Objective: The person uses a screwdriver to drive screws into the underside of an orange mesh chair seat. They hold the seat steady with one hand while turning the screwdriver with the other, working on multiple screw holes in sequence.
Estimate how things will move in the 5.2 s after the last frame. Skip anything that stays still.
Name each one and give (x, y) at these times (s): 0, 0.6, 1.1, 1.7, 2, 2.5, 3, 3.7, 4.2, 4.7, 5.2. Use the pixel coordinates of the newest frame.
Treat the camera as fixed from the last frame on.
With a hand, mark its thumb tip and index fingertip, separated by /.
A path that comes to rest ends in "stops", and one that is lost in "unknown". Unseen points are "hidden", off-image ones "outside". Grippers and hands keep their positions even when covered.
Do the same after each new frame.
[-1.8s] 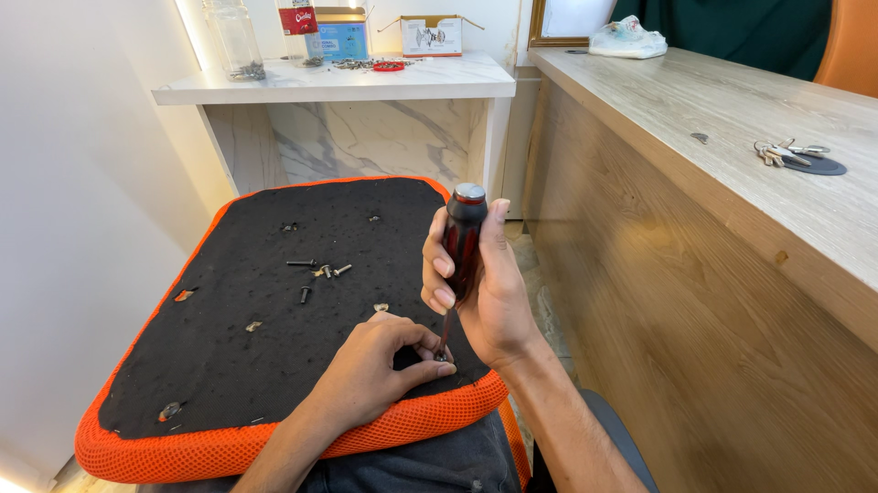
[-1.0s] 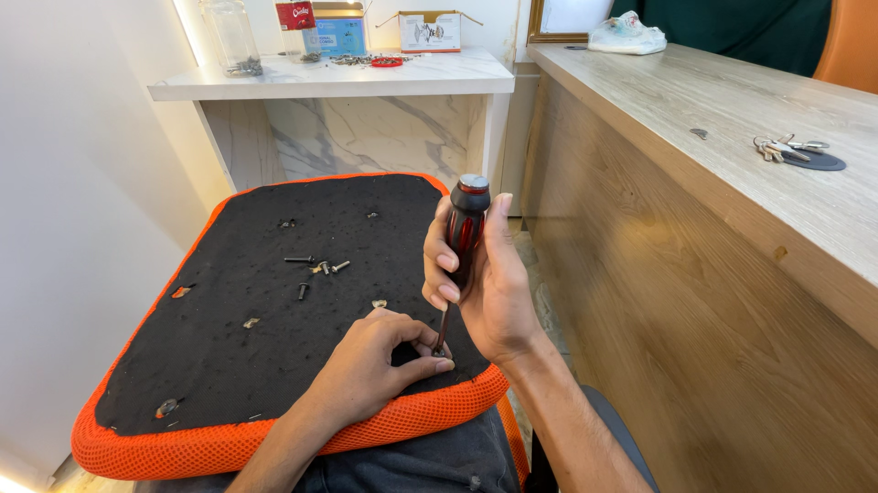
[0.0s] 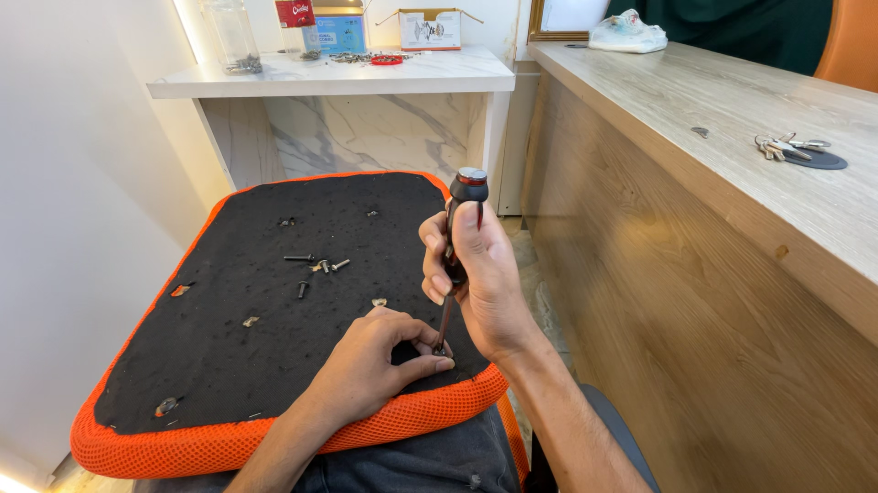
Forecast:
red and black screwdriver: (457, 251) (458, 248) (465, 251) (458, 250) (459, 250) (463, 251) (453, 250) (452, 253) (451, 253) (489, 247) (497, 283)
dark metal screw: (438, 351) (437, 351) (436, 352) (436, 351) (435, 352) (436, 352) (435, 352) (433, 353) (434, 353) (435, 352) (405, 310)
left hand: (448, 365)/(442, 356) (448, 365)/(442, 357) (448, 366)/(441, 358) (449, 366)/(441, 358) (448, 366)/(440, 357) (448, 365)/(441, 358) (449, 366)/(441, 359) (448, 366)/(440, 358) (448, 365)/(441, 360) (447, 366)/(440, 358) (418, 318)/(415, 308)
right hand: (481, 201)/(442, 222) (489, 198)/(447, 217) (512, 191)/(440, 228) (505, 199)/(443, 230) (505, 206)/(447, 231) (512, 190)/(443, 231) (506, 206)/(441, 233) (505, 201)/(433, 225) (502, 193)/(431, 235) (546, 201)/(479, 226) (540, 250)/(508, 249)

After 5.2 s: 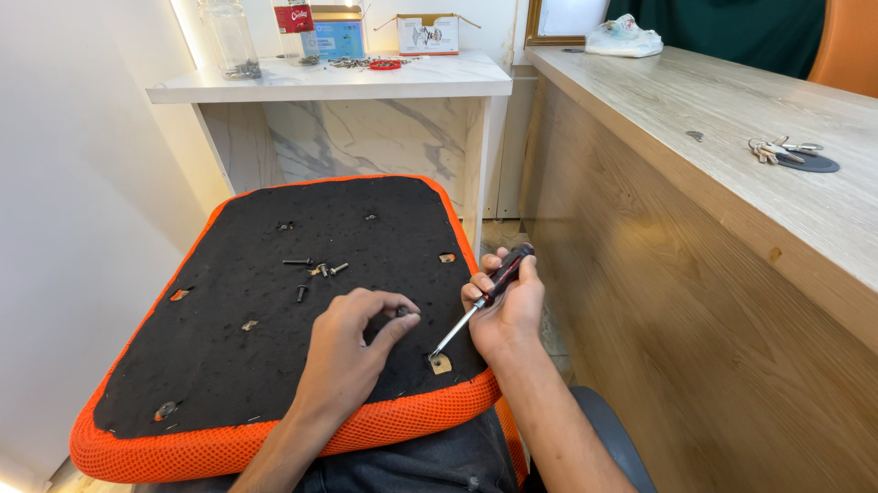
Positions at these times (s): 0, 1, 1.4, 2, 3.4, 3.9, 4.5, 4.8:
red and black screwdriver: (494, 286) (452, 294) (444, 298) (448, 300) (171, 279) (180, 284) (124, 297) (117, 306)
dark metal screw: (403, 312) (272, 283) (260, 292) stops
dark metal screw: (169, 408) (169, 408) (169, 408) (169, 408) (169, 408) (175, 405) (181, 402) (186, 402)
left hand: (416, 320)/(413, 311) (279, 289)/(275, 276) (275, 298)/(263, 278) (187, 403)/(182, 371) (176, 431)/(187, 410) (180, 412)/(185, 394) (182, 412)/(180, 399) (179, 418)/(177, 408)
right hand: (536, 253)/(505, 252) (442, 251)/(446, 272) (433, 255)/(433, 279) (444, 252)/(432, 271) (134, 270)/(157, 259) (140, 278)/(159, 271) (119, 246)/(110, 269) (150, 243)/(81, 285)

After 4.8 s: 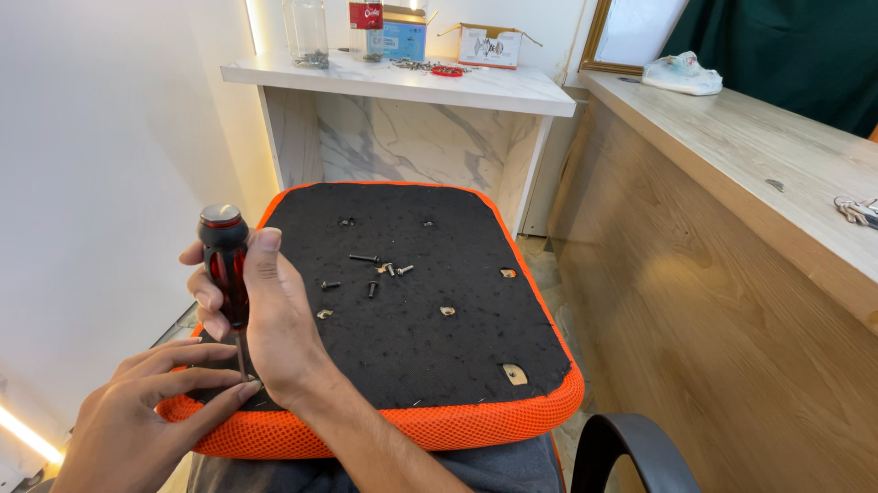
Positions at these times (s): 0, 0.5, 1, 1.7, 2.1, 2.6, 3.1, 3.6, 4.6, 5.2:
red and black screwdriver: (230, 283) (224, 284) (262, 275) (253, 278) (252, 275) (211, 278) (206, 285) (221, 288) (254, 287) (283, 279)
left hand: (239, 396)/(235, 386) (239, 396)/(232, 382) (219, 409)/(229, 384) (212, 407)/(229, 384) (239, 395)/(236, 380) (247, 394)/(240, 377) stops
right hand: (274, 226)/(195, 259) (258, 227)/(197, 259) (288, 245)/(238, 240) (290, 240)/(226, 249) (270, 239)/(224, 255) (233, 245)/(195, 260) (242, 223)/(181, 277) (248, 218)/(204, 256) (300, 249)/(249, 289) (332, 244)/(260, 279)

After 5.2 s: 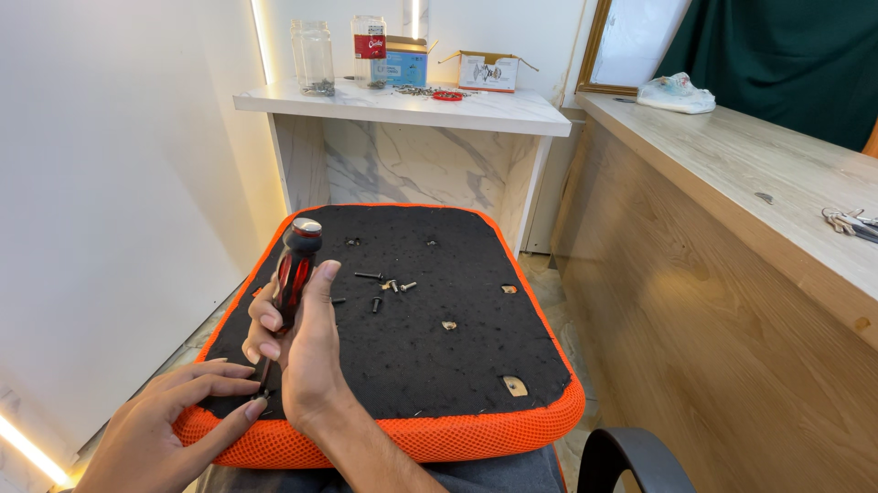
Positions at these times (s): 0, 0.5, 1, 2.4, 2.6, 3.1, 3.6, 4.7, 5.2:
left hand: (251, 413)/(249, 391) (253, 412)/(250, 391) (253, 412)/(251, 389) (257, 415)/(255, 379) (265, 429)/(242, 356) (274, 446)/(254, 351) (275, 446)/(252, 349) (272, 437)/(251, 387) (271, 433)/(246, 376)
right hand: (337, 258)/(267, 292) (349, 260)/(285, 291) (348, 260)/(287, 284) (338, 260)/(275, 298) (342, 257)/(271, 294) (350, 254)/(278, 292) (350, 261)/(280, 298) (344, 257)/(281, 297) (351, 254)/(273, 300)

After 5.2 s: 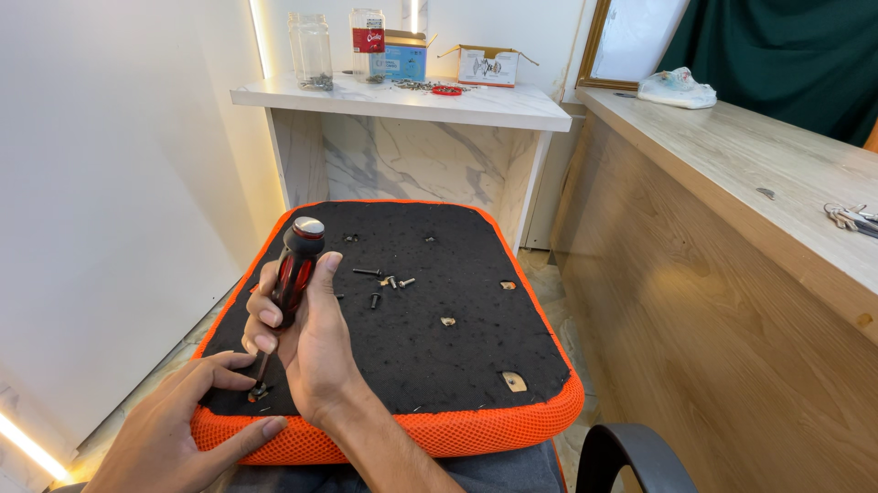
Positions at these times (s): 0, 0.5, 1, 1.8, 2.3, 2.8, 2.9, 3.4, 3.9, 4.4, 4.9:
red and black screwdriver: (289, 289) (294, 283) (267, 288) (277, 281) (285, 291) (286, 295) (283, 295) (290, 297) (276, 298) (295, 295) (294, 295)
left hand: (270, 429)/(244, 372) (268, 424)/(241, 387) (257, 395)/(248, 378) stops
right hand: (349, 249)/(270, 295) (341, 254)/(281, 287) (248, 263)/(264, 235) (252, 269)/(275, 203) (315, 233)/(278, 220) (352, 239)/(279, 286) (341, 245)/(269, 280) (348, 238)/(268, 280) (334, 254)/(267, 286) (367, 241)/(278, 292) (364, 244)/(286, 281)

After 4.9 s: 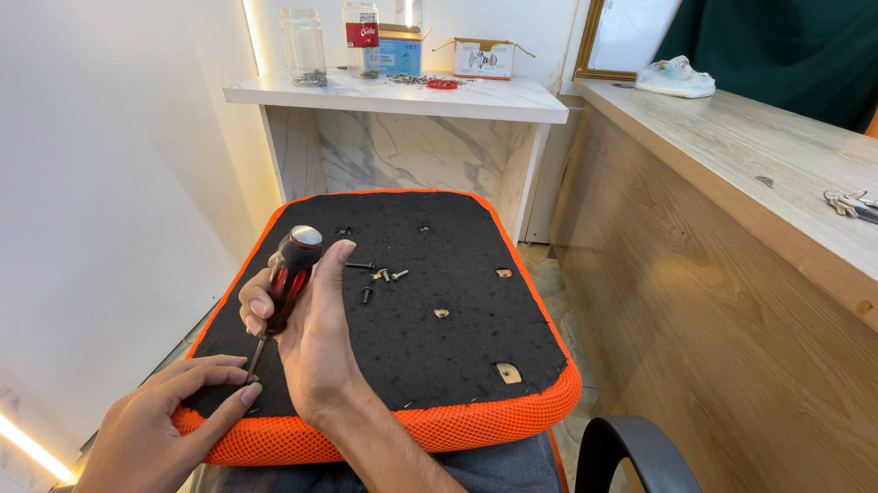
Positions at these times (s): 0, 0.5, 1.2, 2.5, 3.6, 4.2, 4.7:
red and black screwdriver: (285, 293) (296, 286) (294, 291) (296, 286) (301, 285) (304, 284) (298, 289)
right hand: (354, 241)/(277, 279) (357, 240)/(279, 281) (362, 238)/(277, 285) (358, 243)/(287, 277) (364, 243)/(295, 276) (364, 244)/(295, 269) (363, 239)/(282, 280)

